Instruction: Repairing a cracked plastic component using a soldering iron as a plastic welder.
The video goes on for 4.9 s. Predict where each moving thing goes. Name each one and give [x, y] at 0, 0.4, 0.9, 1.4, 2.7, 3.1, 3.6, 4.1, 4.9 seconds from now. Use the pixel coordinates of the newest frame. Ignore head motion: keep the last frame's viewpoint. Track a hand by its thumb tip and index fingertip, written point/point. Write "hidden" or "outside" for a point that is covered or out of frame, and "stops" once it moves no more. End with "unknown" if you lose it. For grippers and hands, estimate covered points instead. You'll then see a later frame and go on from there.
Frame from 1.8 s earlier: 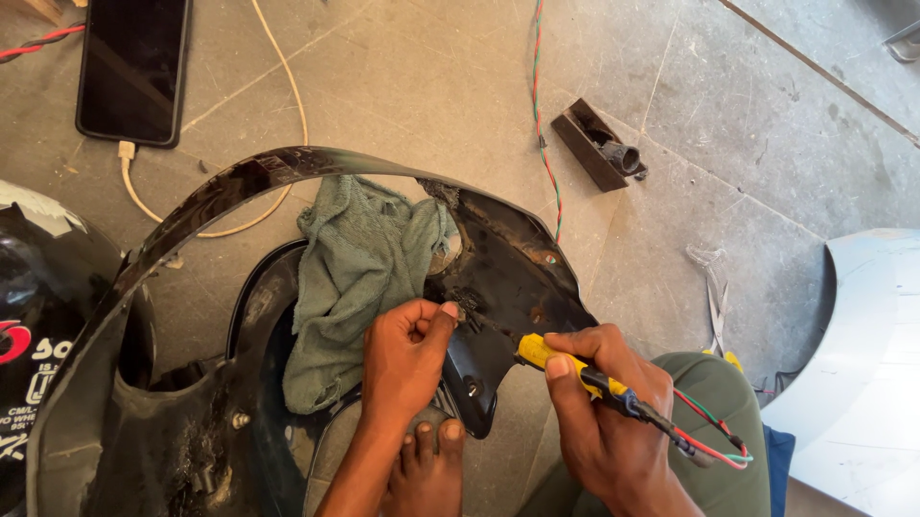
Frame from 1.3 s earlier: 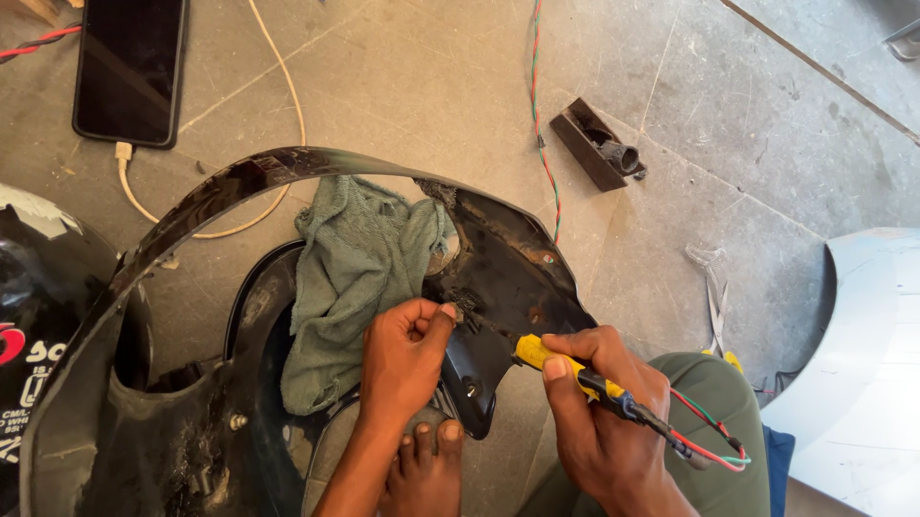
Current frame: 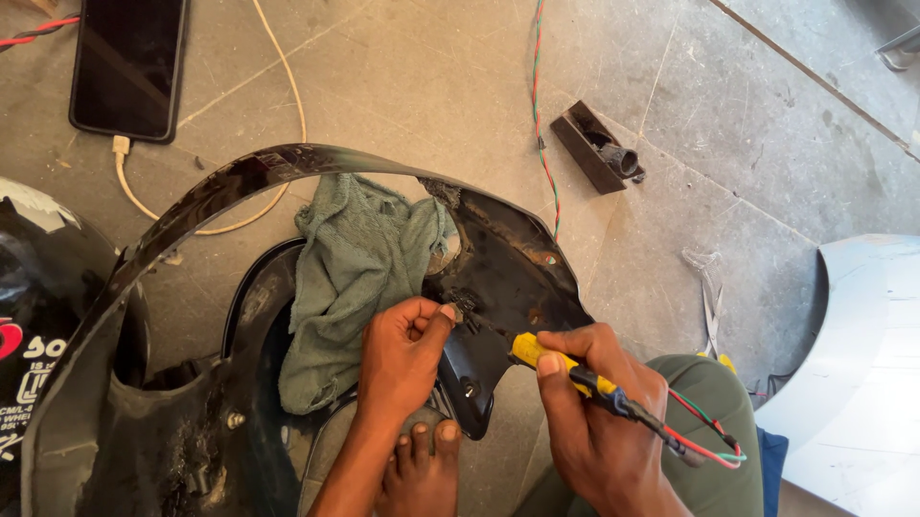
yellow soldering iron: [556, 365] [564, 360] [568, 365] [570, 359] [583, 342] [583, 331] [581, 335] [589, 345] [573, 332]
small piece of metal mesh: [457, 314] [457, 314] [456, 313] [456, 311] [397, 288] [400, 301] [400, 318] stops
left hand: [450, 308]/[453, 331] [450, 308]/[454, 330] [451, 311]/[452, 333] [452, 306]/[453, 329] [389, 290]/[384, 288] [392, 304]/[386, 304] [393, 322]/[387, 319] stops
right hand: [548, 350]/[552, 343] [555, 345]/[557, 337] [562, 353]/[562, 343] [563, 350]/[564, 338] [590, 331]/[574, 329] [589, 318]/[572, 321] [586, 319]/[568, 326] [602, 326]/[576, 333] [576, 321]/[568, 319]

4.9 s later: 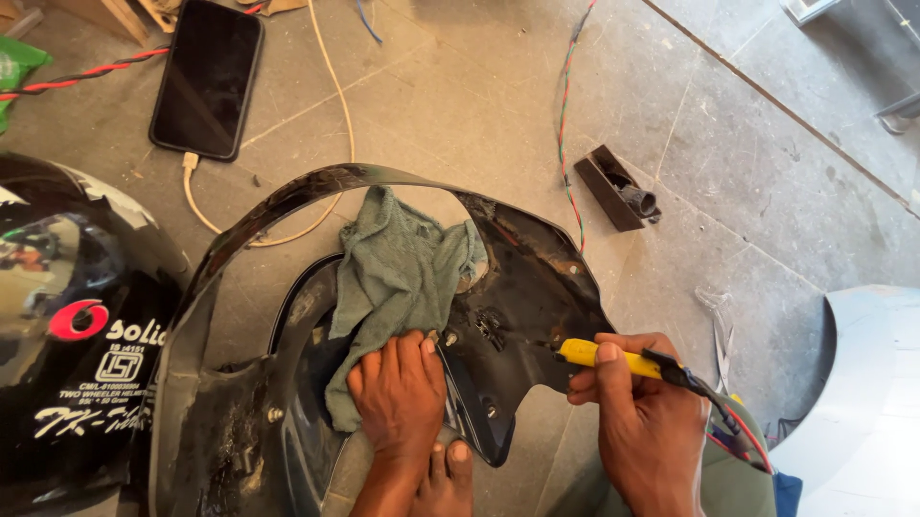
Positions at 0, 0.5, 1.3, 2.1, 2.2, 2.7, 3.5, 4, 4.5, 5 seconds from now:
yellow soldering iron: [605, 358] [610, 338] [598, 333] [605, 336] [606, 339] [597, 337] [591, 345] [608, 351] [611, 345] [607, 342]
right hand: [609, 347]/[599, 346] [611, 323]/[597, 336] [595, 320]/[588, 329] [606, 319]/[594, 335] [606, 320]/[590, 340] [595, 320]/[586, 338] [586, 333]/[581, 339] [609, 340]/[598, 337] [611, 335]/[599, 332] [611, 327]/[596, 329]

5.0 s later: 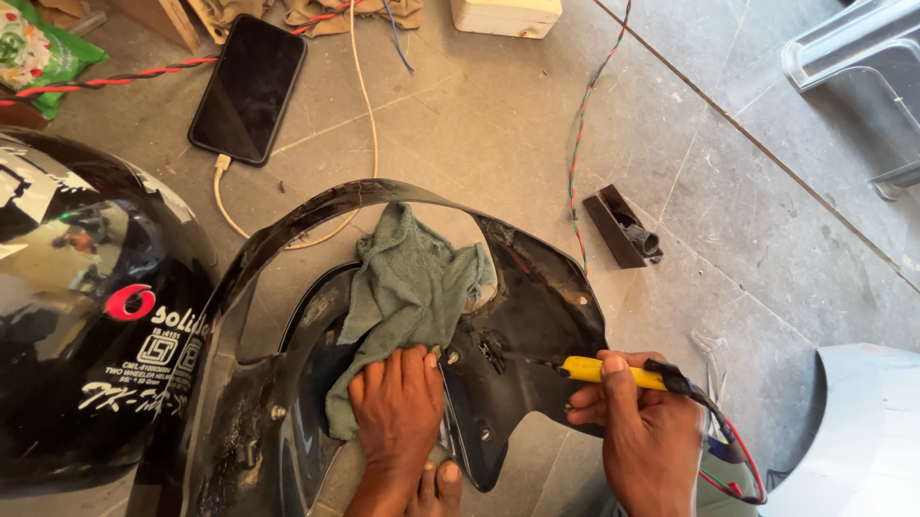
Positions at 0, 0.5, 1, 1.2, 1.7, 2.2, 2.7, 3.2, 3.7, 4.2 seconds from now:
yellow soldering iron: [611, 373] [604, 369] [613, 371] [609, 367] [606, 378] [610, 369] [595, 364] [607, 382] stops
right hand: [616, 359]/[601, 360] [606, 356]/[593, 357] [618, 356]/[603, 363] [610, 352]/[595, 361] [604, 369]/[597, 367] [613, 354]/[597, 363] [592, 351]/[582, 357] [609, 377]/[601, 367] [599, 376]/[590, 369] [600, 369]/[592, 364]

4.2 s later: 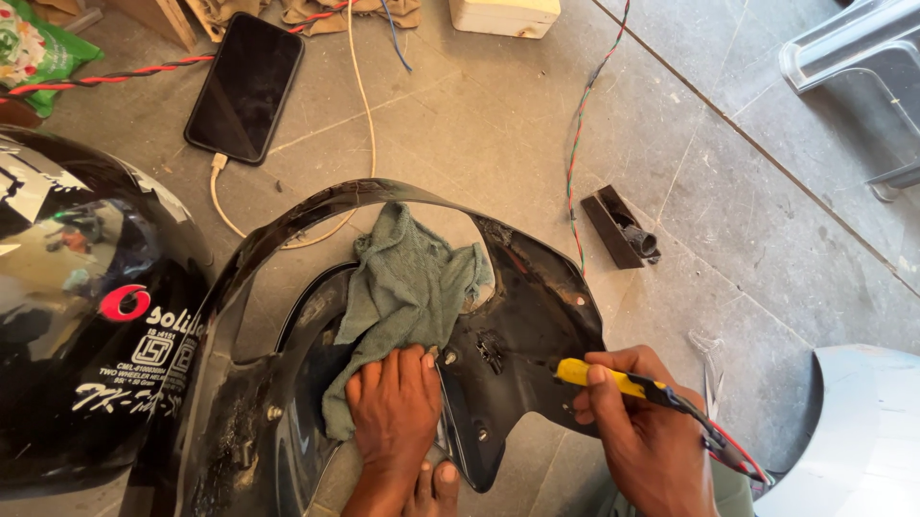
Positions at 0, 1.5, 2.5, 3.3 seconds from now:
right hand: [596, 369]/[588, 364] [606, 371]/[594, 366] [606, 348]/[591, 361] [600, 346]/[586, 357]

